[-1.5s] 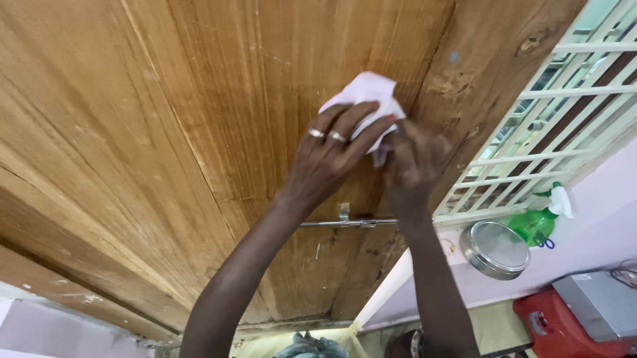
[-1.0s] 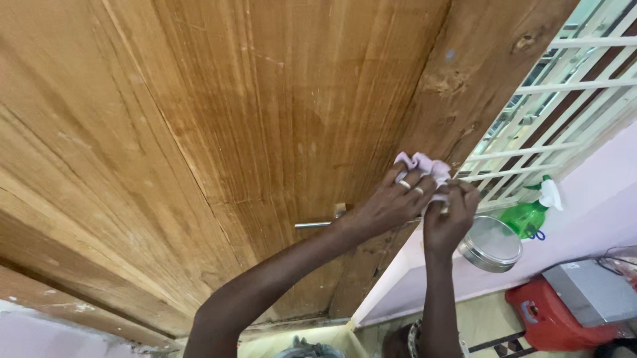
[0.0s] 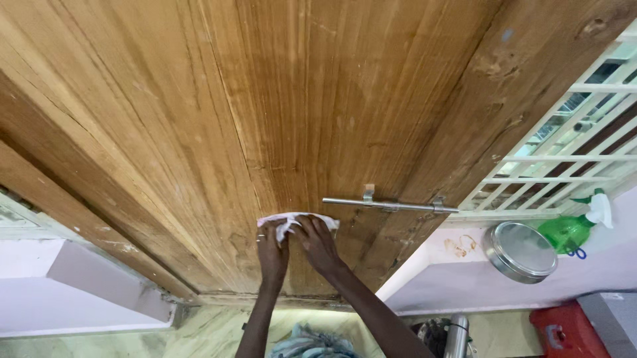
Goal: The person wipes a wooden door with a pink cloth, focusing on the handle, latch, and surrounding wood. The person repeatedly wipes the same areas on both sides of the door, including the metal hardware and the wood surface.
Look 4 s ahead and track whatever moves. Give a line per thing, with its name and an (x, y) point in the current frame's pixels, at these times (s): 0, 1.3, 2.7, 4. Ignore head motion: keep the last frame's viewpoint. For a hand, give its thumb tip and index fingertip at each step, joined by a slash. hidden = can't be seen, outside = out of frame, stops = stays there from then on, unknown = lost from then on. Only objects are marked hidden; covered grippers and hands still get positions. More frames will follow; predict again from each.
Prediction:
pink cloth: (293, 223) (407, 246) (439, 233) outside
wooden door: (294, 139) (294, 139) (308, 162) outside
left hand: (285, 233)/(283, 220) (449, 219)/(448, 200) (428, 244)/(408, 229) outside
right hand: (301, 236)/(293, 224) (430, 251)/(431, 237) (451, 219)/(444, 207) outside

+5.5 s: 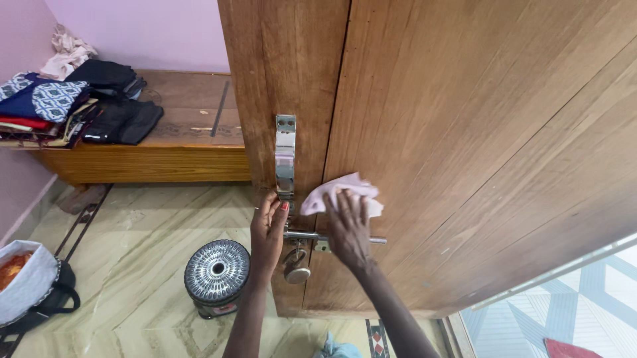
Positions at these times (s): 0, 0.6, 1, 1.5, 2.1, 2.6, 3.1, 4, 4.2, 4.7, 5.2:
pink cloth: (341, 195) (357, 195) (376, 229) (347, 180) (333, 62) (358, 2) (273, 45) (463, 186) (487, 162) (365, 183) (312, 236)
left hand: (285, 206)/(283, 191) (372, 240)/(360, 210) (354, 216)/(362, 195) (365, 201)/(378, 175) (371, 94)/(348, 31) (349, 25)/outside (243, 64)/(201, 10) (452, 204)/(496, 182) (454, 197)/(503, 168) (354, 199)/(354, 174) (323, 250)/(321, 232)
right hand: (333, 217)/(334, 192) (354, 219)/(355, 202) (399, 205)/(407, 188) (393, 171)/(401, 164) (377, 178)/(385, 160) (343, 39)/outside (251, 77)/(218, 22) (454, 201)/(496, 181) (465, 183)/(514, 165) (367, 196)/(364, 174) (338, 250)/(331, 235)

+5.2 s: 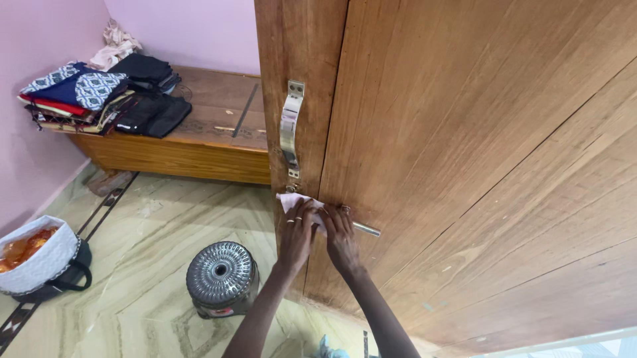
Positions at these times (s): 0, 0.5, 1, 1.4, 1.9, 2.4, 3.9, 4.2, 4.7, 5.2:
pink cloth: (307, 209) (334, 217) (322, 217) (263, 104) (271, 128) (271, 156) (249, 125) (270, 181) (294, 220) (265, 206)
left hand: (316, 225)/(315, 206) (340, 229)/(344, 216) (321, 211)/(322, 199) (271, 112)/(263, 92) (269, 136)/(262, 121) (267, 152)/(262, 141) (248, 127)/(247, 99) (268, 185)/(269, 162) (294, 235)/(295, 210) (260, 220)/(265, 195)
right hand: (330, 225)/(323, 209) (359, 234)/(355, 221) (338, 213)/(331, 199) (277, 113)/(272, 88) (278, 145)/(278, 130) (275, 162)/(275, 152) (278, 137)/(262, 114) (273, 181)/(266, 167) (303, 229)/(294, 217) (277, 218)/(269, 202)

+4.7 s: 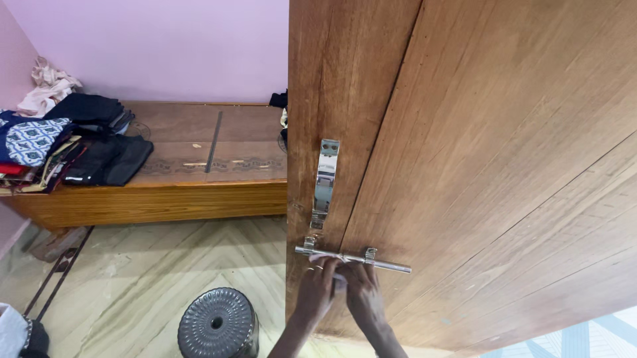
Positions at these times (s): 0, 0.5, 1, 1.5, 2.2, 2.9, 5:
pink cloth: (336, 271) (304, 261) (322, 257) (368, 265) (388, 246) (422, 175) outside
wooden door: (448, 184) (448, 184) (448, 184) (448, 184) (448, 184) (448, 184) (458, 171)
left hand: (335, 285)/(335, 260) (300, 276)/(304, 250) (321, 279)/(326, 256) (369, 286)/(378, 267) (372, 275)/(384, 260) (305, 337)/(311, 315) (330, 176)/(350, 145)
right hand: (350, 280)/(339, 268) (318, 272)/(309, 257) (342, 274)/(332, 262) (382, 291)/(378, 278) (415, 265)/(411, 256) (420, 190)/(435, 171) outside

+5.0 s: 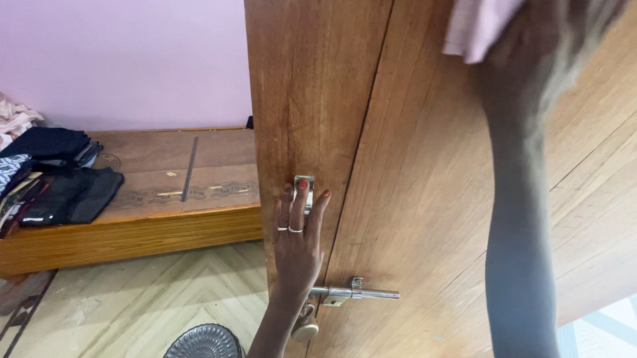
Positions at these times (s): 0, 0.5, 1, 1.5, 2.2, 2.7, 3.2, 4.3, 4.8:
pink cloth: (483, 25) (351, 236) (543, 166) (367, 252) (376, 128) (552, 203) (354, 285) (313, 219) (269, 236)
wooden door: (438, 199) (444, 201) (446, 203) (439, 205) (443, 200) (434, 198) (433, 203) (417, 223) (394, 222)
left hand: (305, 223)/(323, 193) (320, 224)/(328, 197) (312, 226)/(333, 200) (312, 225)/(320, 197) (305, 226)/(319, 196) (309, 223)/(321, 199) (310, 221)/(324, 198) (301, 269)/(293, 245) (232, 273)/(231, 240)
right hand: (530, 8)/outside (343, 256)/(344, 234) (474, 158)/(539, 145) (352, 272)/(357, 248) (358, 164)/(369, 122) (523, 201)/(560, 195) (342, 299)/(326, 283) (315, 234)/(311, 225) (282, 258)/(269, 248)

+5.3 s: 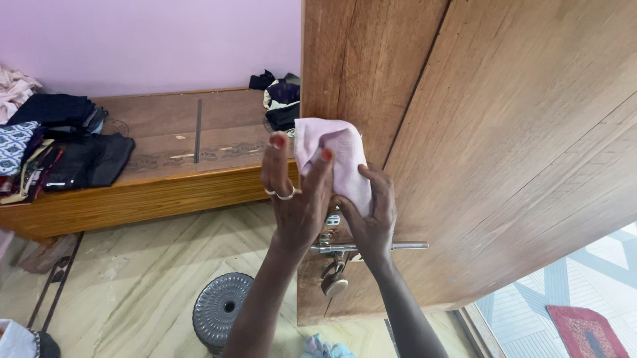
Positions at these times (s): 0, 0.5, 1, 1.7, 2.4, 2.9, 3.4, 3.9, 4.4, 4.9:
pink cloth: (336, 161) (344, 216) (330, 160) (318, 170) (406, 3) (337, 101) (318, 201) (316, 233) (336, 247) (349, 251)
wooden door: (458, 154) (458, 154) (464, 152) (463, 146) (462, 138) (456, 148) (447, 155) (450, 156) (459, 154) (459, 154)
left hand: (338, 166)/(325, 147) (339, 205)/(330, 188) (350, 177)/(345, 149) (331, 183)/(337, 158) (470, 12)/outside (343, 104)/(320, 68) (313, 200)/(295, 176) (307, 229)/(297, 204) (356, 268)/(357, 247) (368, 269)/(371, 248)
right hand: (336, 197)/(365, 165) (367, 226)/(381, 190) (343, 210)/(343, 201) (342, 210)/(343, 201) (342, 212)/(341, 202) (341, 216)/(343, 205) (341, 215)/(345, 205) (342, 214)/(344, 202) (392, 223)/(385, 215) (408, 244)/(407, 234)

